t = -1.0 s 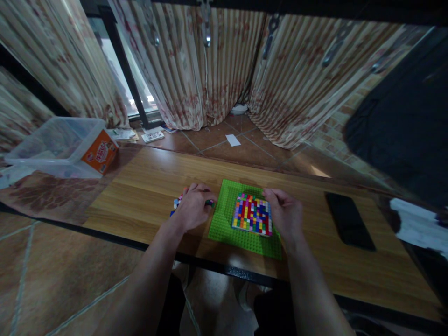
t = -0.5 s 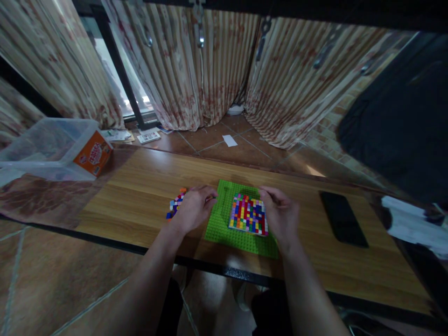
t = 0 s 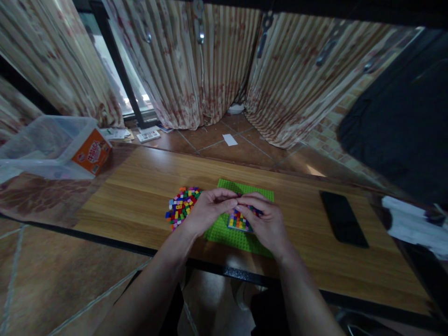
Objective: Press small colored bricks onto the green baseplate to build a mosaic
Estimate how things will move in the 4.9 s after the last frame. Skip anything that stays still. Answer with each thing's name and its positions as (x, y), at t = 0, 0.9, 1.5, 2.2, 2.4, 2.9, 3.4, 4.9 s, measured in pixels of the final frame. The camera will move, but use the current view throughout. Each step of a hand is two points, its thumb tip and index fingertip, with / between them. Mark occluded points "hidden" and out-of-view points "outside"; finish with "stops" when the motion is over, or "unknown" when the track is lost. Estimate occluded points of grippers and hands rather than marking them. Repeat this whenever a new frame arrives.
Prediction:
left hand: (241, 204)/(239, 199) (233, 201)/(235, 200) (235, 210)/(239, 199) (223, 203)/(229, 196) (198, 194)/(206, 189) (206, 201)/(211, 203) (220, 197)/(222, 200) (235, 201)/(234, 209)
right hand: (238, 206)/(233, 204) (259, 196)/(253, 195) (255, 198)/(250, 198) (253, 200)/(251, 199) (256, 198)/(254, 196) (267, 191)/(262, 194) (264, 193)/(260, 192) (262, 196)/(257, 197)

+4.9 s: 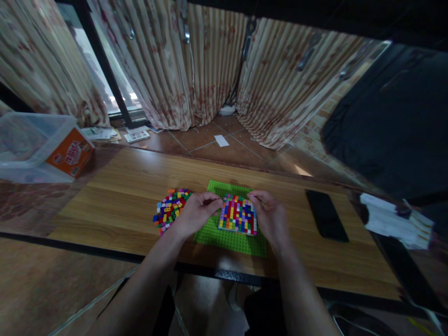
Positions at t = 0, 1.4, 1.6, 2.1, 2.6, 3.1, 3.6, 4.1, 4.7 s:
left hand: (224, 203)/(224, 210) (199, 197)/(202, 199) (189, 200)/(195, 198) (191, 204)/(200, 208) (219, 199)/(220, 193) (231, 203)/(227, 198) (235, 201)/(234, 202) (222, 198)/(223, 198) (222, 199)/(223, 200)
right hand: (251, 197)/(247, 197) (243, 202)/(243, 197) (245, 200)/(243, 197) (244, 200)/(242, 199) (237, 202)/(233, 199) (231, 203)/(229, 200) (237, 203)/(233, 203) (253, 200)/(247, 200) (248, 199)/(244, 201)

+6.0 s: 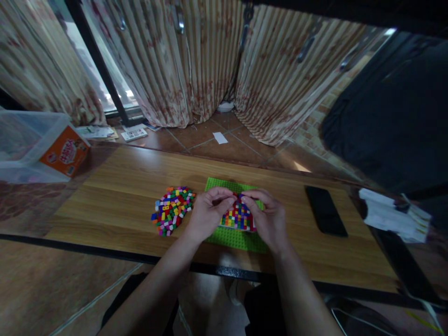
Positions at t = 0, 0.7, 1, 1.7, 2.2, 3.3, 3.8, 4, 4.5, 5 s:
small orange brick: hidden hidden hidden hidden hidden hidden hidden hidden (220, 194) (236, 197)
left hand: (236, 200)/(234, 197) (224, 201)/(226, 194) (226, 205)/(227, 196) (225, 204)/(228, 195) (225, 205)/(228, 195) (192, 198)/(195, 197) (194, 196)/(197, 197) (197, 193)/(199, 196) (219, 197)/(222, 189) (238, 199)/(235, 187)
right hand: (244, 198)/(241, 198) (253, 197)/(248, 197) (251, 197)/(247, 198) (257, 191)/(251, 189) (243, 196)/(239, 195) (250, 192)/(246, 194) (250, 191)/(245, 193) (252, 191)/(247, 193) (249, 192)/(244, 190) (240, 197)/(234, 197)

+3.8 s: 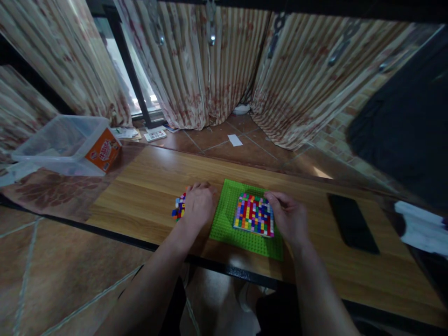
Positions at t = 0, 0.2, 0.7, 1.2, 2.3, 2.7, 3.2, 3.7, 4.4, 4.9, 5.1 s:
small orange brick: hidden hidden (238, 195) (255, 199) hidden hidden hidden hidden hidden hidden hidden
small white brick: hidden hidden hidden hidden (238, 195) (240, 197) (251, 199) (277, 196) (271, 201) (271, 201) hidden
left hand: (211, 196)/(214, 197) (214, 193)/(216, 196) (237, 198)/(240, 191) (256, 201)/(254, 190) (237, 197)/(241, 194) (239, 198)/(244, 197) (249, 200)/(252, 193) (244, 196)/(246, 189) (242, 203)/(243, 191) (240, 205)/(241, 192) (218, 192)/(220, 180)
right hand: (269, 195)/(263, 196) (272, 194)/(265, 196) (268, 195)/(262, 193) (260, 200)/(253, 199) (272, 201)/(265, 203) (271, 200)/(264, 203) (262, 202)/(256, 198) (279, 198)/(273, 198) (273, 202)/(269, 202) (272, 203)/(270, 203) (281, 199)/(280, 196)

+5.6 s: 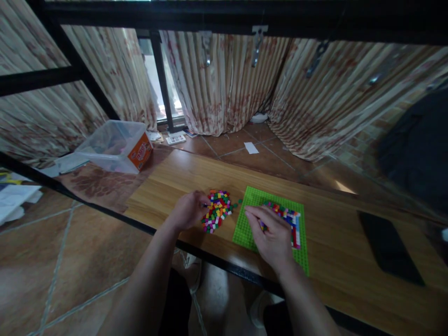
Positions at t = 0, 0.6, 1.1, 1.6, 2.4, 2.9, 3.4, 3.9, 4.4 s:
small yellow brick: hidden hidden (255, 214) (288, 204) (267, 204) stops
left hand: (208, 210)/(211, 209) (210, 202)/(213, 204) (260, 212)/(255, 215) (259, 204)/(260, 203) (263, 215)/(268, 205) (263, 215)/(269, 206) (262, 215)/(268, 206) (262, 215)/(269, 207) (263, 215)/(269, 210)
right hand: (249, 215)/(240, 212) (256, 213)/(247, 210) (259, 217)/(251, 214) (293, 206)/(287, 205) (272, 204)/(268, 204) (273, 209)/(266, 206) stops

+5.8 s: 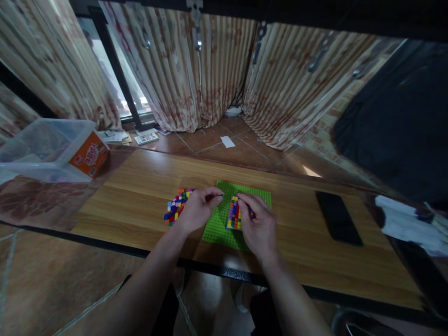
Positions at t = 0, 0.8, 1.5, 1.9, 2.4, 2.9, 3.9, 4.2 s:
left hand: (223, 199)/(226, 198) (231, 203)/(232, 201) (232, 207)/(237, 203) (231, 207)/(237, 204) (231, 207)/(238, 203) (232, 207)/(237, 203) (231, 202)/(232, 194) (233, 203)/(232, 194)
right hand: (242, 202)/(235, 197) (252, 198)/(245, 197) (241, 198)/(237, 197) (242, 199)/(240, 197) (249, 203)/(237, 201) (249, 205)/(236, 201) (227, 208)/(226, 203) (231, 206)/(224, 203)

